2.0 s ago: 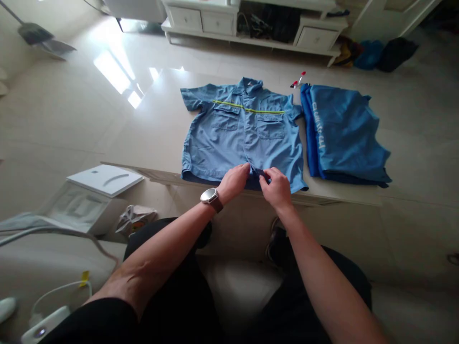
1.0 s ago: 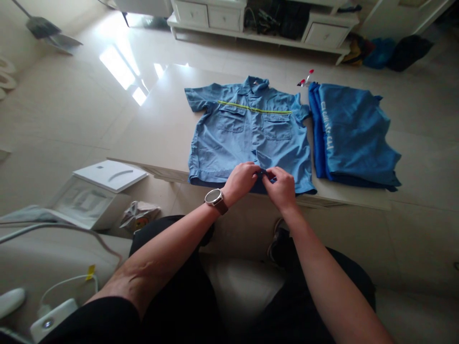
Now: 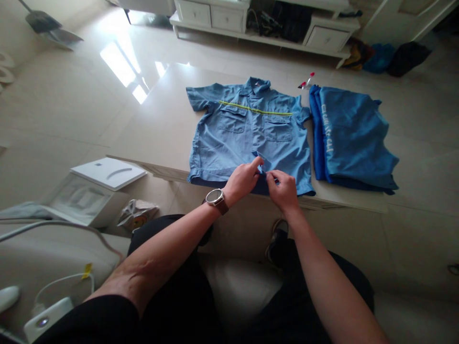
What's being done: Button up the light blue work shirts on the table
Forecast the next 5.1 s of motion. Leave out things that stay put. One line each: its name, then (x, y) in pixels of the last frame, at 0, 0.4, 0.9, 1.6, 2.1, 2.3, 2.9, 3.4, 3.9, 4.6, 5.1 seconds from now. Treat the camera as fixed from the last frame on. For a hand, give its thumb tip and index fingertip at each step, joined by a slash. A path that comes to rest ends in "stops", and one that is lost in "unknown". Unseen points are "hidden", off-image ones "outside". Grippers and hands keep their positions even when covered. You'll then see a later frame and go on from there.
left hand: (255, 176)/(265, 165) (258, 178)/(265, 166) (261, 173)/(253, 171) (268, 169)/(260, 175) (266, 170)/(257, 174) (264, 171)/(256, 174) (264, 172)/(257, 176) (265, 178)/(262, 173) (268, 178)/(265, 173) (264, 179)/(261, 174) (264, 182)/(264, 175)
right hand: (267, 174)/(263, 180) (265, 177)/(265, 180) (267, 174)/(267, 175) (264, 175)/(263, 176) (265, 174)/(263, 176) (266, 174)/(264, 177) (264, 173)/(265, 177) (266, 172)/(267, 176) stops

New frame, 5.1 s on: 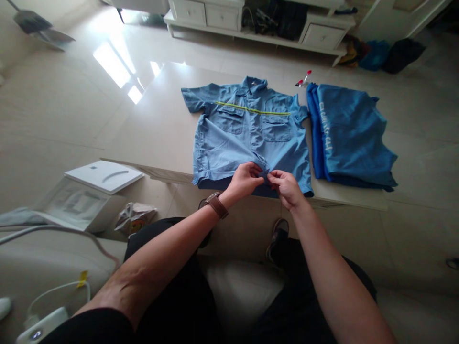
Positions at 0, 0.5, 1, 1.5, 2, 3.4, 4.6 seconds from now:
light blue work shirt with yellow stripe: (253, 131) (253, 132) (253, 132) (249, 139) stops
left hand: (263, 182)/(263, 175) (244, 178)/(242, 171) (245, 173)/(251, 167) (235, 197)/(237, 197) (240, 190)/(244, 186) (241, 190)/(243, 187) (251, 182)/(254, 182)
right hand: (263, 174)/(268, 178) (263, 175)/(269, 179) (268, 177)/(269, 178) (255, 200)/(256, 202) (251, 199)/(245, 186) (255, 188)/(254, 186) (264, 183)/(262, 178)

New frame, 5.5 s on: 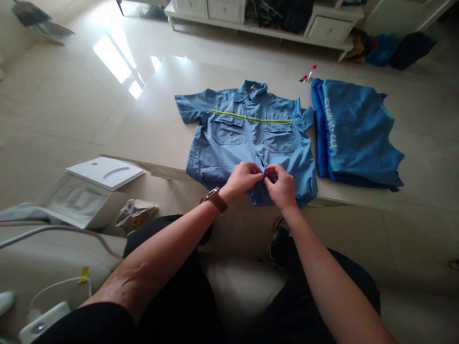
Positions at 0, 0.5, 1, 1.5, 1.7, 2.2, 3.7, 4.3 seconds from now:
light blue work shirt with yellow stripe: (251, 140) (252, 140) (251, 140) (252, 141) (252, 141) (252, 141) (251, 152) (252, 153)
left hand: (260, 176)/(262, 177) (264, 174)/(262, 173) (261, 175)/(262, 170) (263, 172)/(262, 170) (263, 173)/(261, 170) (266, 177)/(260, 181) (253, 201)/(252, 203) (250, 202)/(253, 200)

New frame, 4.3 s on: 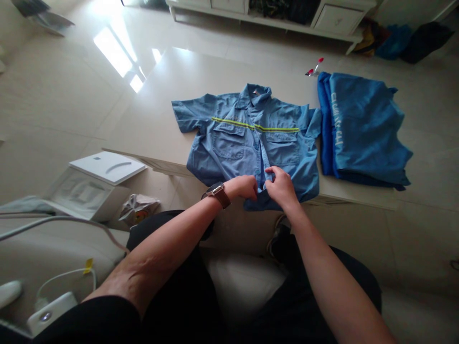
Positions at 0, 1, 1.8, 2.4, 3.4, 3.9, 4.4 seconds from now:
light blue work shirt with yellow stripe: (255, 149) (255, 151) (255, 151) (255, 153) (253, 162) (253, 162) (254, 168)
left hand: (252, 199)/(255, 197) (253, 175)/(258, 173) (262, 169)/(262, 173) (262, 171)/(262, 171) (252, 184)/(260, 180) (247, 181)/(255, 173) (247, 186)/(254, 185)
right hand: (269, 181)/(263, 173) (267, 181)/(264, 170) (267, 176)/(263, 170) (267, 175)/(266, 172) (256, 181)/(263, 183) (260, 187)/(260, 188) (263, 188)/(253, 172)

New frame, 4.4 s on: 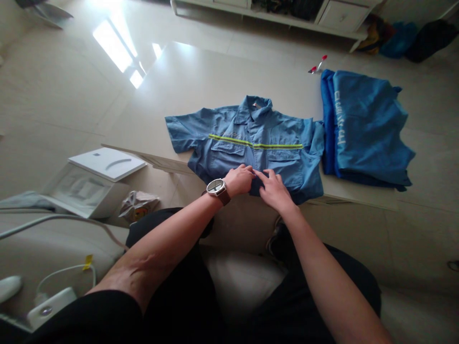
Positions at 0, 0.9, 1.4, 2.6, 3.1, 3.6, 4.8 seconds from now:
left hand: (247, 185)/(255, 184) (250, 177)/(254, 175) (253, 175)/(256, 175) (256, 172)/(262, 173) (257, 172)/(262, 174) (263, 169)/(259, 174) (264, 169)/(259, 172)
right hand: (263, 187)/(254, 171) (261, 186)/(256, 177) (262, 178)/(258, 176) (265, 173)/(266, 170) stops

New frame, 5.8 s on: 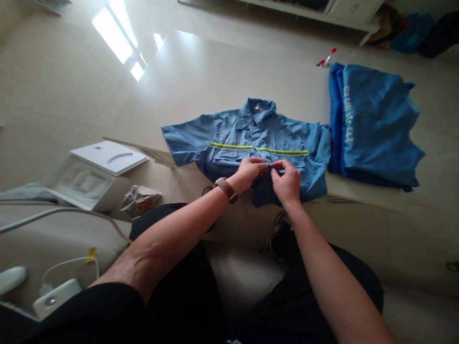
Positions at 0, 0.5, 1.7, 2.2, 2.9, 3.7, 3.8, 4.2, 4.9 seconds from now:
light blue work shirt with yellow stripe: (259, 168) (259, 168) (261, 169) (261, 168) (259, 177) (259, 179) stops
left hand: (270, 165)/(264, 162) (267, 166)/(264, 159) (274, 170)/(268, 163) (271, 172)/(268, 160) (265, 187)/(266, 178) (259, 171)/(265, 161) (259, 170)/(265, 162) (260, 165)/(264, 164) (260, 163)/(266, 162)
right hand: (273, 169)/(271, 168) (271, 167)/(271, 169) (276, 163)/(277, 168) (275, 163)/(277, 166) (267, 176)/(270, 169) (274, 178)/(270, 165) (274, 178)/(269, 165) (274, 174)/(268, 164) (271, 170)/(271, 162)

